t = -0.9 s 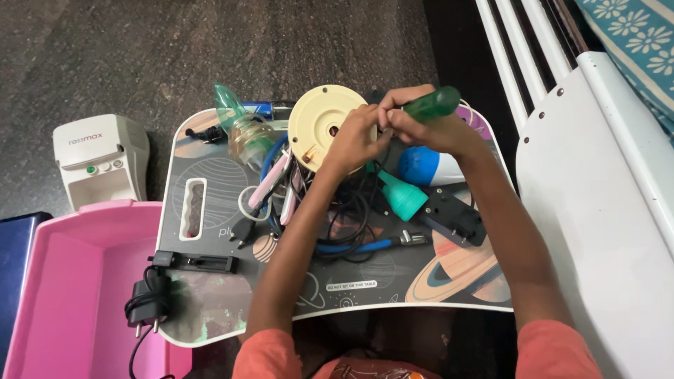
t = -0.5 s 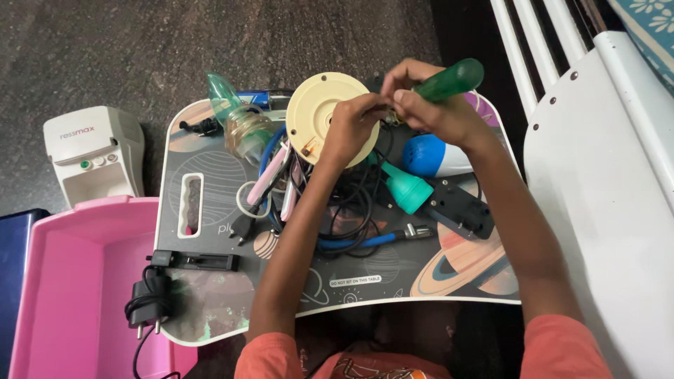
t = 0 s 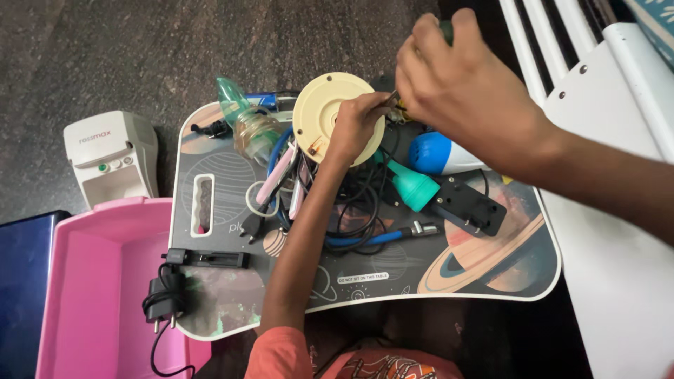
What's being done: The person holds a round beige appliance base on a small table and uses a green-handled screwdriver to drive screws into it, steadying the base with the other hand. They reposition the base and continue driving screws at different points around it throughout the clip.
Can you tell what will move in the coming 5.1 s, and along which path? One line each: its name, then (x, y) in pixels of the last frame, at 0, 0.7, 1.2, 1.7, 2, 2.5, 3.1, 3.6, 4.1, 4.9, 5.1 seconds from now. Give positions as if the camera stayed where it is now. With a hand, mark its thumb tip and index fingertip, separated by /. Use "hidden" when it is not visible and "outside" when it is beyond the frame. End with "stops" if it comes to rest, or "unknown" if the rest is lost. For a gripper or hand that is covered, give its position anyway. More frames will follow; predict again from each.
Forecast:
green-handled screwdriver: (398, 93) (404, 66) (414, 72) (422, 77) (427, 80) (456, 87) (469, 96) (449, 64) (429, 66) (419, 50) (410, 48)
round beige appliance base: (338, 119) (336, 119) (339, 114) (342, 111) (342, 111) (340, 112) (335, 92) stops
left hand: (388, 109)/(391, 96) (383, 109)/(387, 95) (384, 101)/(392, 88) (388, 103)/(389, 91) (391, 106)/(387, 97) (367, 116)/(375, 64) (361, 105)/(375, 53) (364, 101)/(379, 50) (361, 87)/(381, 63) (361, 88)/(382, 64) (360, 93)/(382, 63)
right hand: (439, 78)/(426, 51) (406, 53)/(434, 20) unknown

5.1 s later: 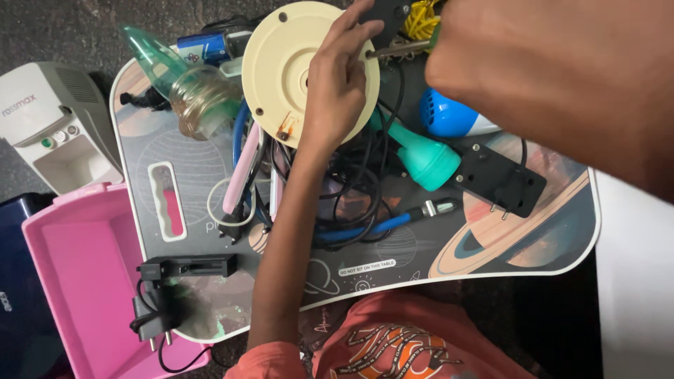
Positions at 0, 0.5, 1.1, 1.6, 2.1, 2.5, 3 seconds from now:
green-handled screwdriver: (430, 44) (438, 69) (515, 19) (565, 136) (497, 192) (493, 208) (474, 197)
round beige appliance base: (310, 77) (307, 84) (300, 103) (326, 102) (337, 107) (342, 96) (340, 96)
left hand: (348, 73)/(379, 26) (345, 82)/(371, 24) (346, 80)/(347, 38) (329, 84)/(279, 51) (349, 89)/(293, 41) (354, 84)/(296, 35) (354, 83)/(299, 31)
right hand: (498, 81)/(489, 59) (537, 67)/(554, 39) (564, 17)/outside (557, 171)/(585, 131) (510, 230)/(526, 209) (500, 241)/(519, 224) (480, 229)/(492, 216)

